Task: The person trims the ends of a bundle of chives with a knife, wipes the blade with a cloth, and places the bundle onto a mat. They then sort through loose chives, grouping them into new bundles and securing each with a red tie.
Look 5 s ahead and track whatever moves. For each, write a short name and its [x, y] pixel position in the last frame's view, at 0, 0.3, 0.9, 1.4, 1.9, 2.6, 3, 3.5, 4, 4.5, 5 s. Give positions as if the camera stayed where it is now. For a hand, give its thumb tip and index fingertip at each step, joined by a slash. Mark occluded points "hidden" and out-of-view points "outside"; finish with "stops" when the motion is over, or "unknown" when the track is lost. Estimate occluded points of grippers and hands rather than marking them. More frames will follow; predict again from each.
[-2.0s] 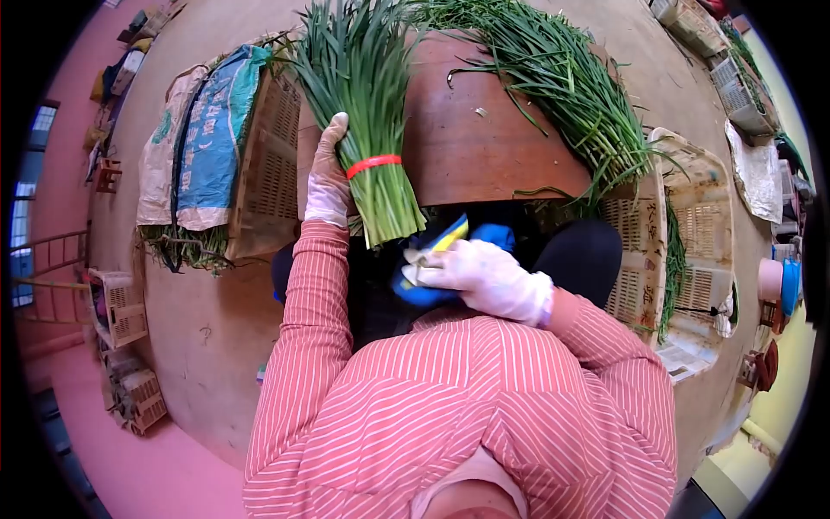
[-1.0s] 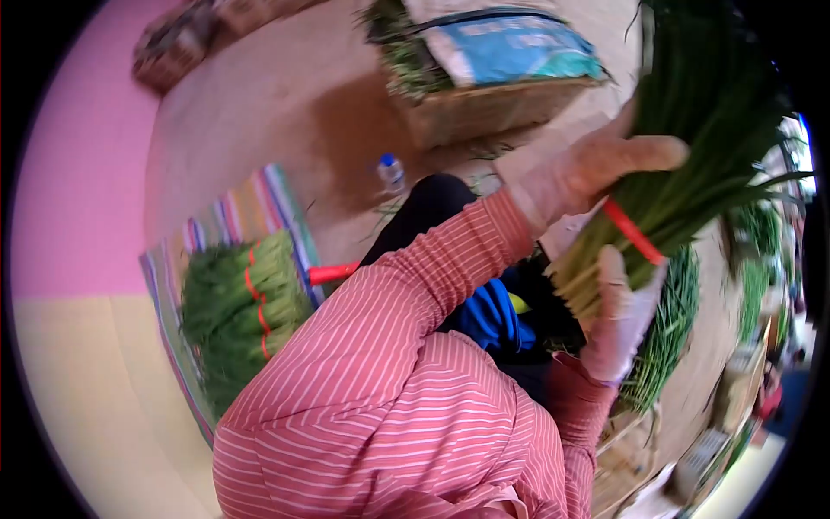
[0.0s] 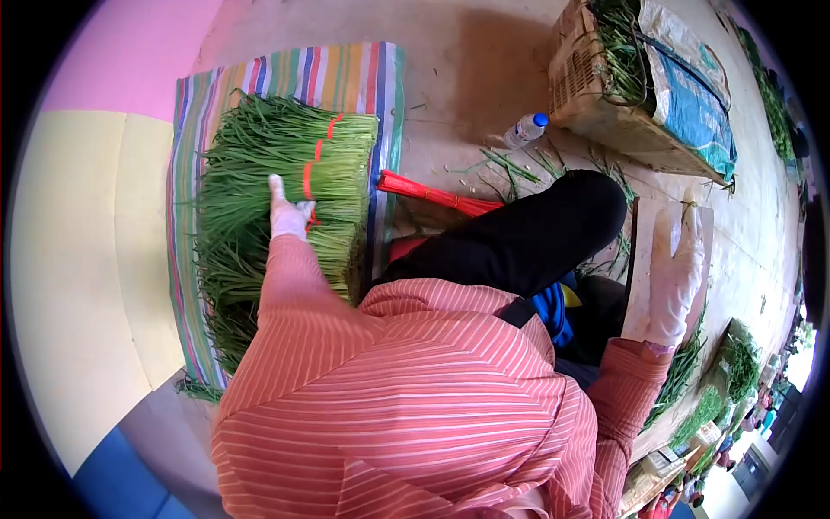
chive bundle with red tie: [285, 179] [290, 169] [321, 148] hidden hidden hidden hidden hidden hidden hidden hidden
untied bunch of chives: hidden hidden hidden hidden hidden hidden hidden [654, 400] [667, 388] [667, 377] [674, 383]
pile of loose chives: [681, 370] [681, 370] [681, 370] [681, 370] [674, 417] [656, 416] [656, 416] [652, 422] [659, 423] [666, 420] [665, 412]
left hand: [269, 174]/[281, 189] [277, 177]/[289, 193] [327, 114]/[283, 131] [687, 206]/[688, 183] [668, 368]/[667, 362] [662, 358]/[655, 354] [653, 392]/[641, 386] [645, 404]/[631, 392] [649, 390]/[645, 389] [660, 377]/[653, 375] [665, 372]/[656, 370]
right hand: [666, 223]/[691, 201] [677, 260]/[696, 243] [546, 306]/[572, 294] [648, 389]/[643, 385] [658, 391]/[650, 405] [508, 458]/[503, 460] [617, 454]/[603, 449] [635, 417]/[632, 407] [640, 412]/[634, 408] [638, 405]/[652, 434] [636, 397]/[651, 419]

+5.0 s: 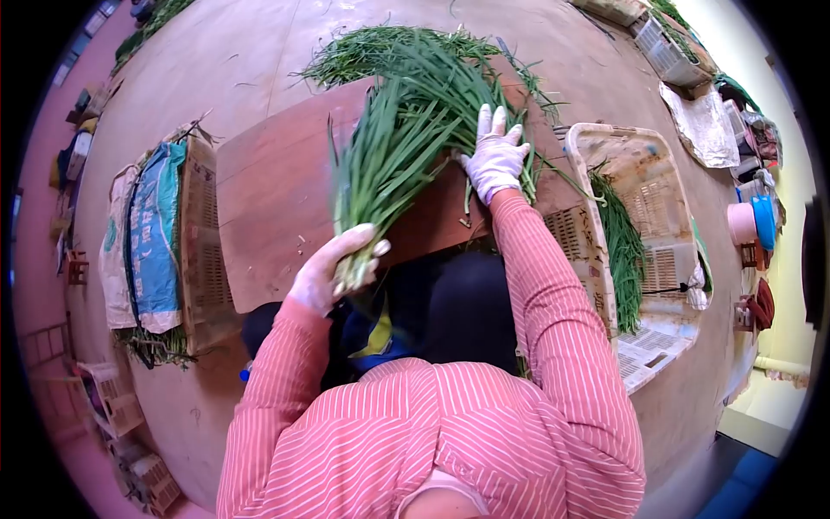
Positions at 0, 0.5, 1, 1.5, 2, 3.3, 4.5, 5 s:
untied bunch of chives: [383, 169] [270, 208] [310, 204] [308, 215] [260, 247] [310, 118] [696, 276] [706, 303]
pile of loose chives: [464, 97] [495, 132] stops
left hand: [361, 228]/[370, 232] [326, 236]/[334, 233] [358, 280]/[363, 266] [334, 278]/[350, 281] [307, 262]/[329, 254] [345, 200]/[269, 72] [539, 271]/[555, 196] [593, 247]/[601, 228]
right hand: [463, 155]/[490, 106] [369, 200]/[395, 153] [342, 261]/[335, 257] [337, 276]/[344, 236] [344, 312]/[334, 253] [278, 222]/[277, 163] [787, 274]/[783, 260] [779, 302]/[776, 286]

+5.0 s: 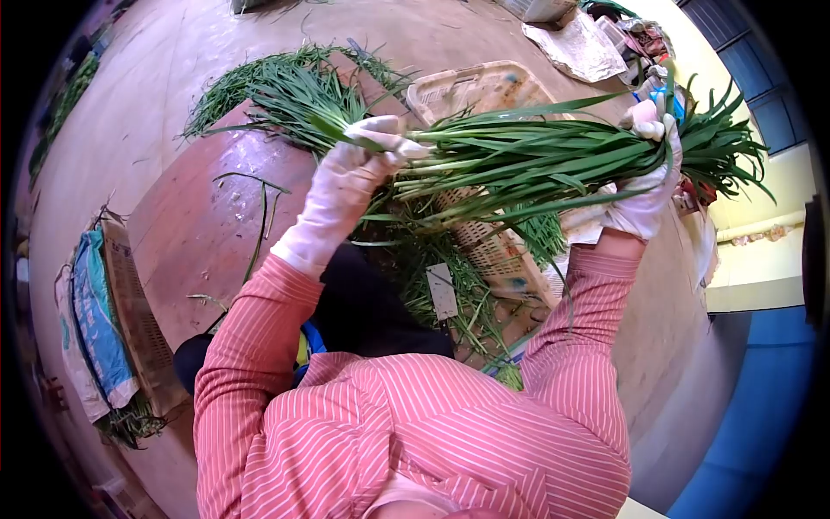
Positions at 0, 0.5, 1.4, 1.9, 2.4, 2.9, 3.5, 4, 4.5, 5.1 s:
untied bunch of chives: [564, 156] [587, 183] [585, 203] [599, 190] [598, 171] [593, 159] [594, 151] [603, 145] [601, 133] [352, 163]
left hand: [397, 156]/[403, 138] [342, 171]/[349, 167] [418, 149]/[425, 153] [427, 222]/[416, 189] [388, 198]/[385, 206] [479, 251]/[451, 222] [433, 237]/[412, 238] [477, 257]/[462, 207] [409, 259]/[404, 173] [363, 130]/[354, 104]
right hand: [674, 125]/[661, 112] [702, 158]/[690, 135] [717, 186]/[708, 191] [714, 165]/[703, 177] [715, 146]/[704, 149] [712, 131]/[697, 105] [713, 130]/[700, 106] [731, 133]/[720, 109] [705, 99]/[689, 81] [273, 135]/[288, 99]

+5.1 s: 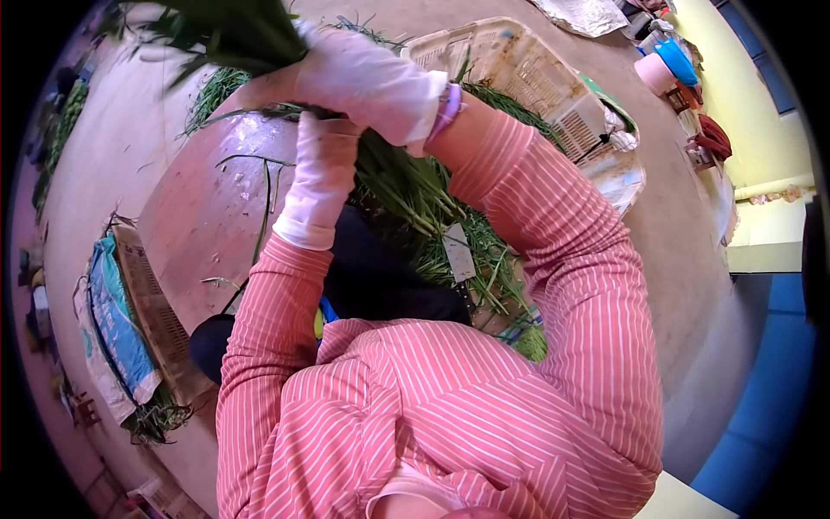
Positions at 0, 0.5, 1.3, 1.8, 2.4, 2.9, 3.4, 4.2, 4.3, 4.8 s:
untied bunch of chives: [344, 123] [258, 154] [223, 162] [151, 246] [207, 253] [203, 241] [208, 240] [186, 250] [182, 259] [192, 281]
cleaver knife: [459, 254] [459, 254] [459, 254] hidden hidden hidden [460, 247] [442, 222] [430, 202] [211, 147]
left hand: [347, 87]/[337, 66] [175, 143]/[179, 101] [131, 178]/[131, 153] [92, 255]/[93, 241] [162, 268]/[172, 271] [170, 258]/[142, 280] [261, 253]/[220, 193] [241, 223]/[219, 182] [243, 223]/[220, 192] [249, 222]/[209, 185]
right hand: [249, 97]/[265, 67] [359, 131]/[381, 80] [475, 162]/[487, 133] [267, 237]/[258, 219] [329, 163]/[329, 151] [368, 137]/[358, 120] [462, 292]/[471, 295] [466, 259]/[473, 276] [468, 244]/[476, 265] [289, 162]/[304, 193]

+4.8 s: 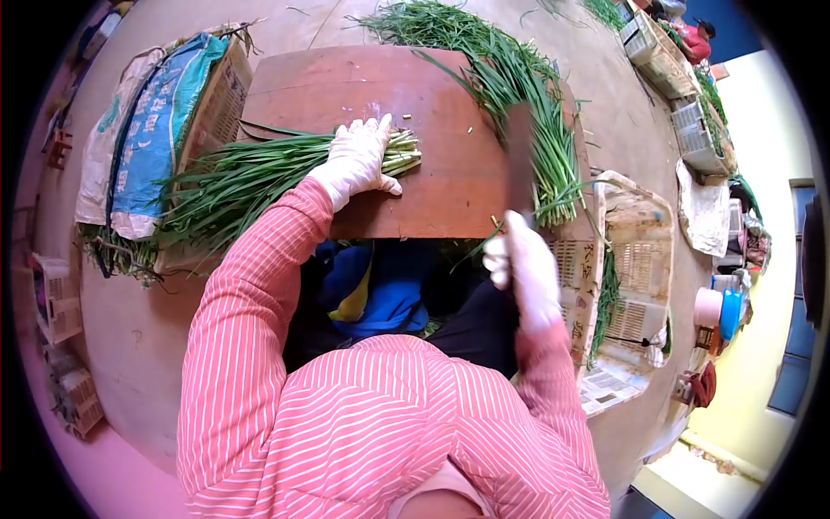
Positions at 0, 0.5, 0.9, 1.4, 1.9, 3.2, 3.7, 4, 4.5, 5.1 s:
untied bunch of chives: [279, 175] [286, 177] [287, 177] [282, 174] [278, 174] [274, 148] [279, 158] stops
cleaver knife: [520, 162] [437, 146] [425, 140] [400, 156] [412, 159] [458, 123] [542, 132] [599, 167] [660, 276] hidden
left hand: [394, 189]/[386, 116] [396, 182]/[383, 117] [397, 177]/[382, 123] [393, 176]/[379, 137] [394, 139]/[382, 125] [374, 180]/[383, 155] [465, 146]/[441, 128] [471, 177]/[452, 178] [557, 275]/[543, 274] [412, 225]/[419, 231]
right hand: [517, 218]/[497, 248] [444, 187]/[442, 198] [432, 185]/[429, 193] [414, 204]/[426, 208] [421, 199]/[426, 208] [461, 167]/[452, 182] [530, 178]/[516, 184] [573, 213]/[558, 216] [627, 308]/[613, 307] [508, 329]/[515, 329]

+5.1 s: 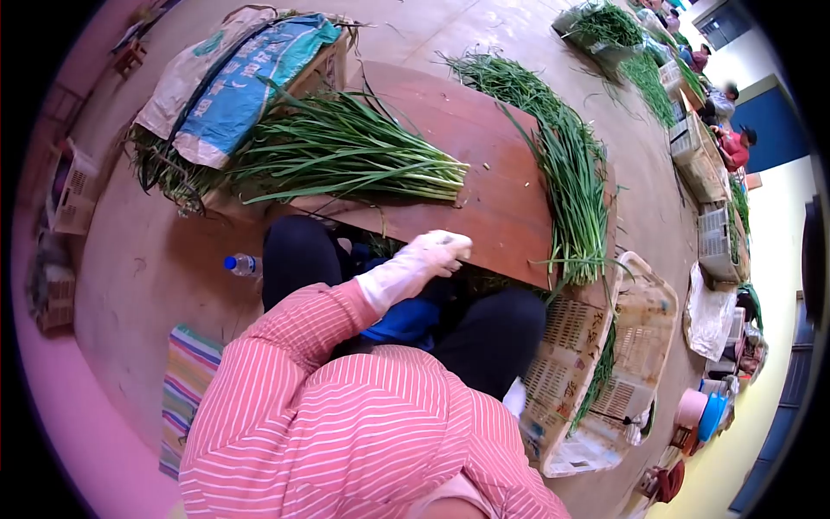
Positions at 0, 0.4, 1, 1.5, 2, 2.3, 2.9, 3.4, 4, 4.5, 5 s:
untied bunch of chives: [350, 156] [350, 156] [356, 150] [520, 145] [511, 165] stops
few chive stalks: hidden hidden hidden hidden hidden [451, 169] [428, 162] [445, 183] [408, 158] [451, 190] [409, 148]
left hand: [468, 244]/[469, 252] [402, 205]/[407, 214] [408, 198]/[413, 195] [463, 185]/[463, 183] [435, 180]/[437, 190] [440, 195]/[438, 204] [443, 182]/[455, 191] [454, 212]/[466, 218] [429, 176]/[439, 180] [457, 219]/[462, 229] [415, 157]/[431, 162]
right hand: [506, 375]/[512, 377] [452, 210]/[484, 144] [412, 222]/[436, 193] [489, 210]/[528, 210] [466, 226]/[475, 237] [430, 229]/[441, 241] [501, 224]/[509, 244] [452, 234]/[445, 242] [469, 235]/[479, 247] [452, 245]/[457, 257] [494, 261]/[494, 268]

